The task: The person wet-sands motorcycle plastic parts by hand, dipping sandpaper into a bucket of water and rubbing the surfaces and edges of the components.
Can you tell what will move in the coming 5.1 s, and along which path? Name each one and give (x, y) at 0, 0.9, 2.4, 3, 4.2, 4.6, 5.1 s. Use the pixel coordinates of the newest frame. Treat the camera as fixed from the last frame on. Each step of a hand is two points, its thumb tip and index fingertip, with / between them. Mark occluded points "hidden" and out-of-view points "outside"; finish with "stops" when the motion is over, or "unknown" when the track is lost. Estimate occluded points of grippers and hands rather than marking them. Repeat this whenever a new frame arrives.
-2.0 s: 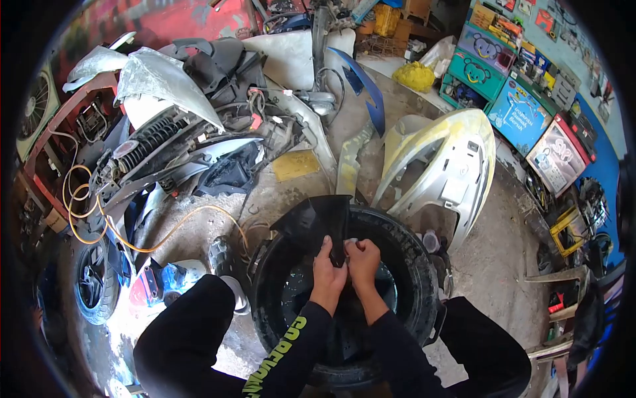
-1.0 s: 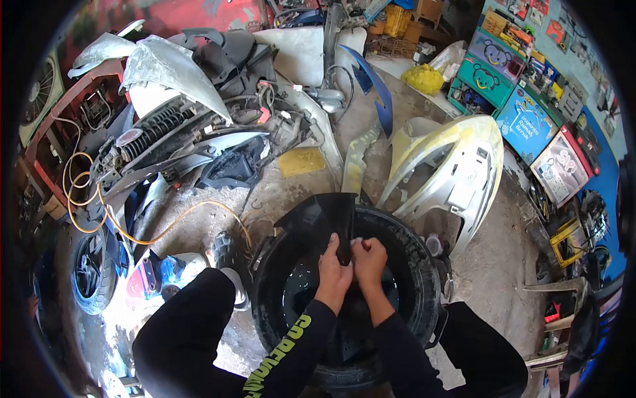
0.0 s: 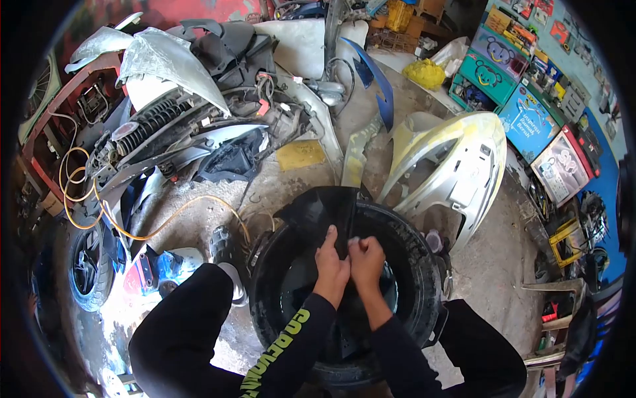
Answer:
small folded sandpaper piece: (354, 240) (356, 237) (359, 246) (364, 258) (359, 240) stops
left hand: (328, 229)/(336, 228) (330, 226)/(337, 227) (329, 225)/(341, 223) (335, 236)/(333, 229) (330, 232)/(336, 233) (331, 232)/(337, 232) (346, 239)/(344, 235)
right hand: (352, 239)/(359, 248) (354, 233)/(358, 243) (356, 242)/(360, 251) (362, 253)/(360, 253) (362, 239)/(359, 238) (361, 245)/(357, 236) (361, 244)/(361, 231)

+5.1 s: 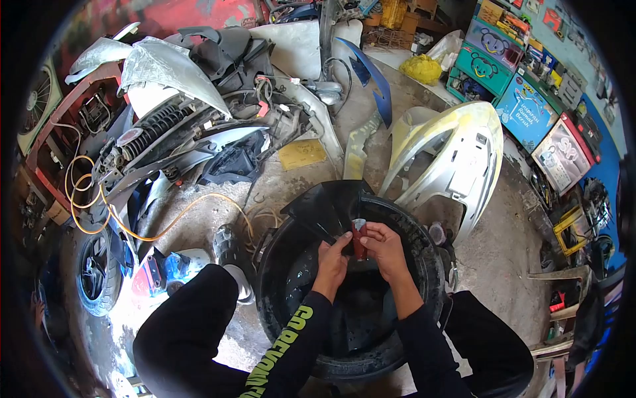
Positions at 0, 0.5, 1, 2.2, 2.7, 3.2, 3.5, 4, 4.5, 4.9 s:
small folded sandpaper piece: (359, 237) (368, 243) (369, 245) (369, 238) (368, 235) (367, 232) (365, 235) (365, 239) (364, 235) (366, 231)
right hand: (362, 236)/(362, 223) (366, 237)/(364, 234) (366, 238)/(366, 238) (365, 236)/(366, 245) (365, 237)/(367, 246) (366, 235)/(364, 236) (363, 234)/(362, 233) (362, 237)/(364, 235) (361, 234)/(364, 235) (363, 231)/(364, 229)

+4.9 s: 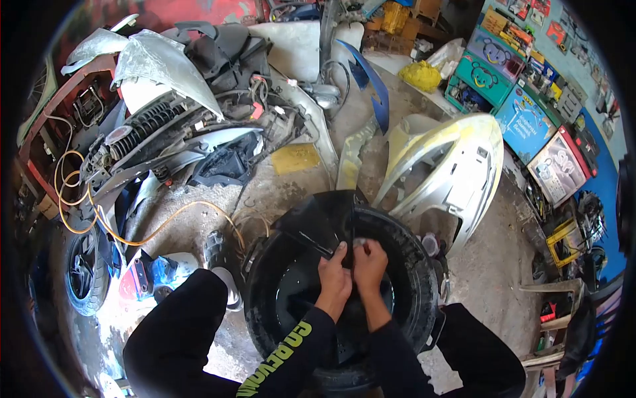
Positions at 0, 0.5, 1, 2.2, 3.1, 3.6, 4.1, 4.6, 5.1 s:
small folded sandpaper piece: (360, 243) (360, 246) (360, 246) (358, 259) (356, 244) stops

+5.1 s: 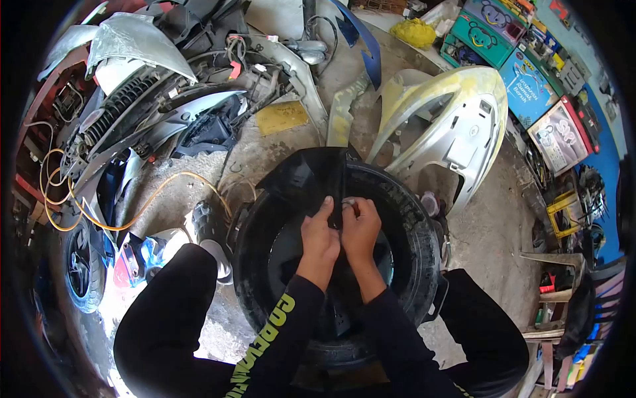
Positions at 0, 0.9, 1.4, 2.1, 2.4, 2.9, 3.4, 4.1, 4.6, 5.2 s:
black plastic fairing panel: (312, 174) (310, 173) (312, 185) (312, 179) (310, 182) (301, 189) (304, 189) (312, 190) (312, 187) (312, 183)
small folded sandpaper piece: (349, 202) (368, 217) (345, 215) (353, 203) (356, 207) (357, 231) (347, 210) (360, 233) (355, 210) (356, 212)
left hand: (327, 196)/(323, 198) (328, 196)/(322, 192) (322, 212)/(314, 208) (329, 214)/(330, 214) (297, 210)/(322, 201) (307, 194)/(288, 198) (323, 210)/(286, 207) (316, 217)/(319, 213) (311, 210)/(320, 209) (330, 223)/(323, 205)
right hand: (348, 203)/(348, 200) (367, 216)/(368, 217) (346, 213)/(346, 217) (353, 201)/(349, 202) (354, 207)/(350, 207) (356, 231)/(355, 228) (348, 210)/(340, 206) (360, 227)/(359, 222) (356, 212)/(351, 208) (355, 214)/(355, 214)

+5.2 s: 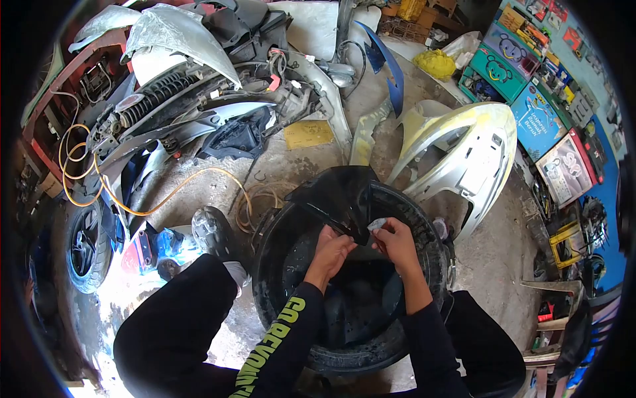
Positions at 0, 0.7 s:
left hand: (351, 235)/(347, 218) (350, 230)/(358, 228)

